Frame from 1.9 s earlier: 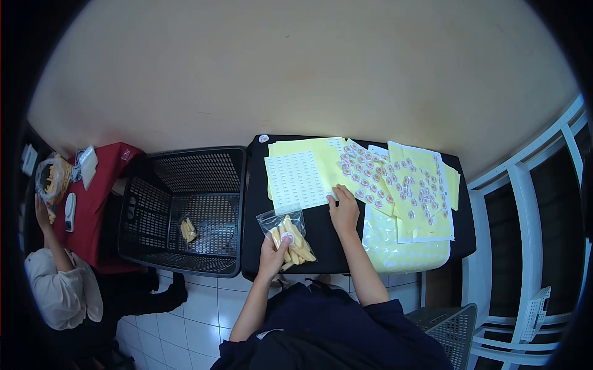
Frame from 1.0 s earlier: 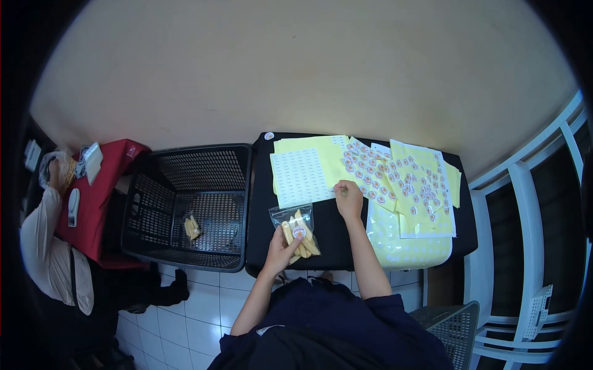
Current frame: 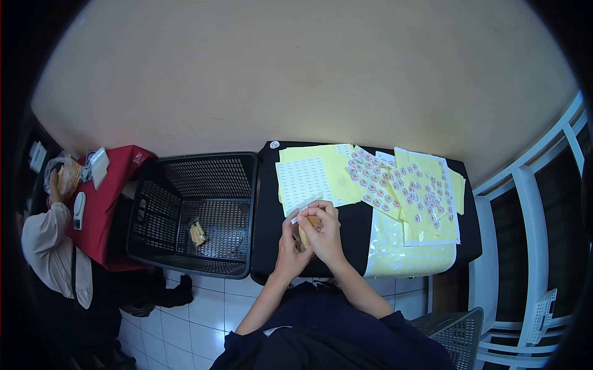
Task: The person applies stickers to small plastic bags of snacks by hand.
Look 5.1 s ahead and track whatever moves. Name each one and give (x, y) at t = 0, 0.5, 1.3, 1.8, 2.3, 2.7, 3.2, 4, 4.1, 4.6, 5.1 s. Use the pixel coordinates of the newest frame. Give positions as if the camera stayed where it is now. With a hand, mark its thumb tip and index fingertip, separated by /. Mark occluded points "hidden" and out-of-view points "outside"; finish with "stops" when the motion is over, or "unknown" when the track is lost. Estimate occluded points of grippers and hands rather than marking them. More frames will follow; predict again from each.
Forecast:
clear bag of snack sticks with round sticker: (305, 225) (315, 222) (389, 239) (451, 310) (419, 354) (420, 351) hidden hidden hidden hidden hidden
clear bag of snack sticks: (197, 234) (197, 234) (197, 234) (197, 234) (197, 234) (197, 234) (197, 234) (195, 230) (197, 233) (200, 225) (225, 195)
small white label sticker: (294, 220) (301, 219) (380, 214) hidden hidden hidden hidden hidden hidden hidden hidden
left hand: (317, 240)/(297, 211) (325, 240)/(306, 209) (387, 254)/(386, 212) (411, 290)/(416, 246) (402, 265)/(407, 241) (389, 262)/(391, 246) (330, 271)/(327, 256) (200, 228)/(188, 231) (203, 233)/(187, 238) (208, 233)/(188, 228) (235, 202)/(202, 190)
right hand: (299, 220)/(303, 217) (306, 217)/(323, 206) (395, 240)/(421, 227) (453, 318)/(459, 321) (422, 360)/(418, 366) (440, 356)/(436, 361) (388, 227)/(393, 229) (242, 223)/(243, 215) (241, 220)/(242, 213) (245, 221)/(245, 216) (245, 210)/(253, 191)

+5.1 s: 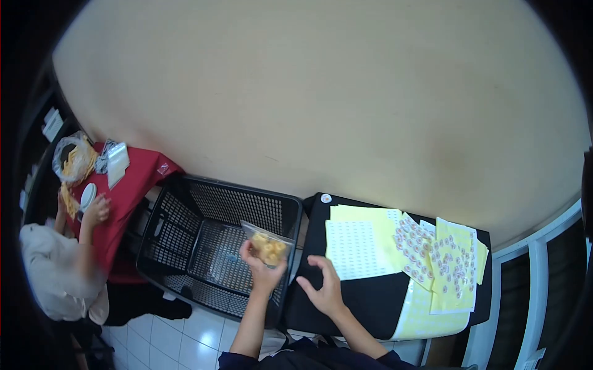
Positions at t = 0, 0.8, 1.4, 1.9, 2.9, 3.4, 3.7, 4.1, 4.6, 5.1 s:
clear bag of snack sticks: (268, 247) (416, 308) (407, 331) (388, 332) (375, 339) (354, 344) (350, 346) (347, 347) (355, 343) (364, 335)
left hand: (281, 259)/(247, 242) (408, 333)/(391, 298) (416, 323)/(414, 298) (394, 318)/(389, 301) (379, 325)/(361, 300) (356, 329)/(325, 298) (350, 330)/(315, 300) (344, 331)/(305, 303) (335, 330)/(312, 310) (355, 322)/(346, 314)
right hand: (301, 279)/(313, 261) (446, 297)/(444, 296) (422, 315)/(424, 310) (400, 319)/(403, 315) (385, 325)/(386, 320) (365, 332)/(366, 328) (363, 331)/(363, 328) (363, 331)/(363, 327) (380, 324)/(378, 322) (373, 328)/(377, 326)

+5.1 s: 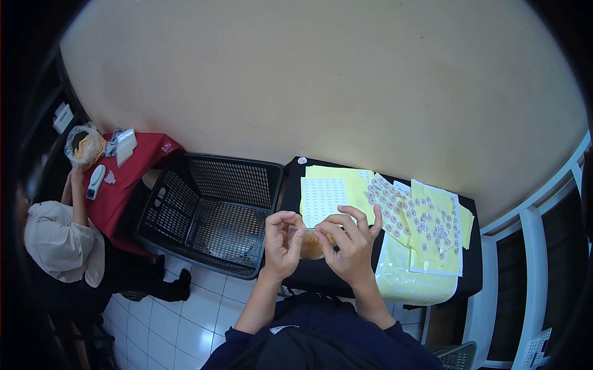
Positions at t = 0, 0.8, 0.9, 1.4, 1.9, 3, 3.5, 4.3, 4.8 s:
clear bag of snack sticks: (311, 243) (320, 253) (321, 252) (327, 250) (329, 244) (318, 223) (318, 223) (331, 215) (336, 215)
small white label sticker: hidden hidden hidden hidden hidden (353, 220) (355, 219) (320, 207) (321, 209)
left hand: (303, 230)/(291, 214) (317, 248)/(313, 227) (318, 246)/(313, 226) (323, 243)/(327, 236) (323, 242)/(325, 235) (308, 213)/(322, 212) (308, 214)/(322, 211) (328, 220)/(323, 204) (331, 225)/(325, 206)
right hand: (318, 234)/(321, 230) (325, 247)/(326, 245) (327, 245)/(328, 243) (334, 244)/(335, 242) (338, 230)/(338, 229) (355, 221)/(360, 216) (356, 220)/(358, 220) (326, 208)/(328, 208) (326, 210)/(331, 210)

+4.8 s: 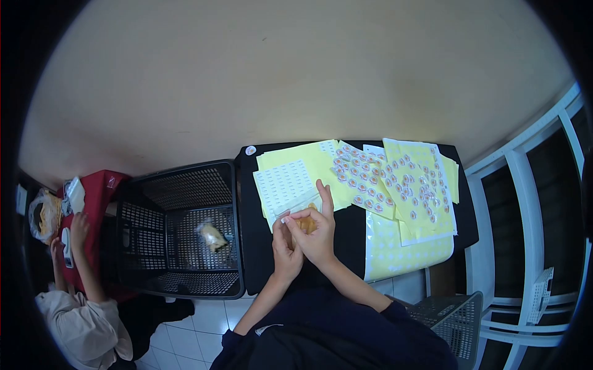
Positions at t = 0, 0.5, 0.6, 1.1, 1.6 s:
clear bag of snack sticks: (303, 220) (325, 236) (334, 240) (339, 256) (327, 256)
small white label sticker: (284, 220) (304, 234) (312, 237) (318, 241) (303, 244)
left hand: (301, 232)/(288, 212) (317, 248)/(307, 228) (325, 252)/(318, 233) (334, 256)/(321, 236) (318, 256)/(307, 239)
right hand: (290, 220)/(295, 219) (309, 237)/(328, 230) (318, 242)/(337, 234) (405, 239)/(411, 237) (412, 220)/(422, 213)

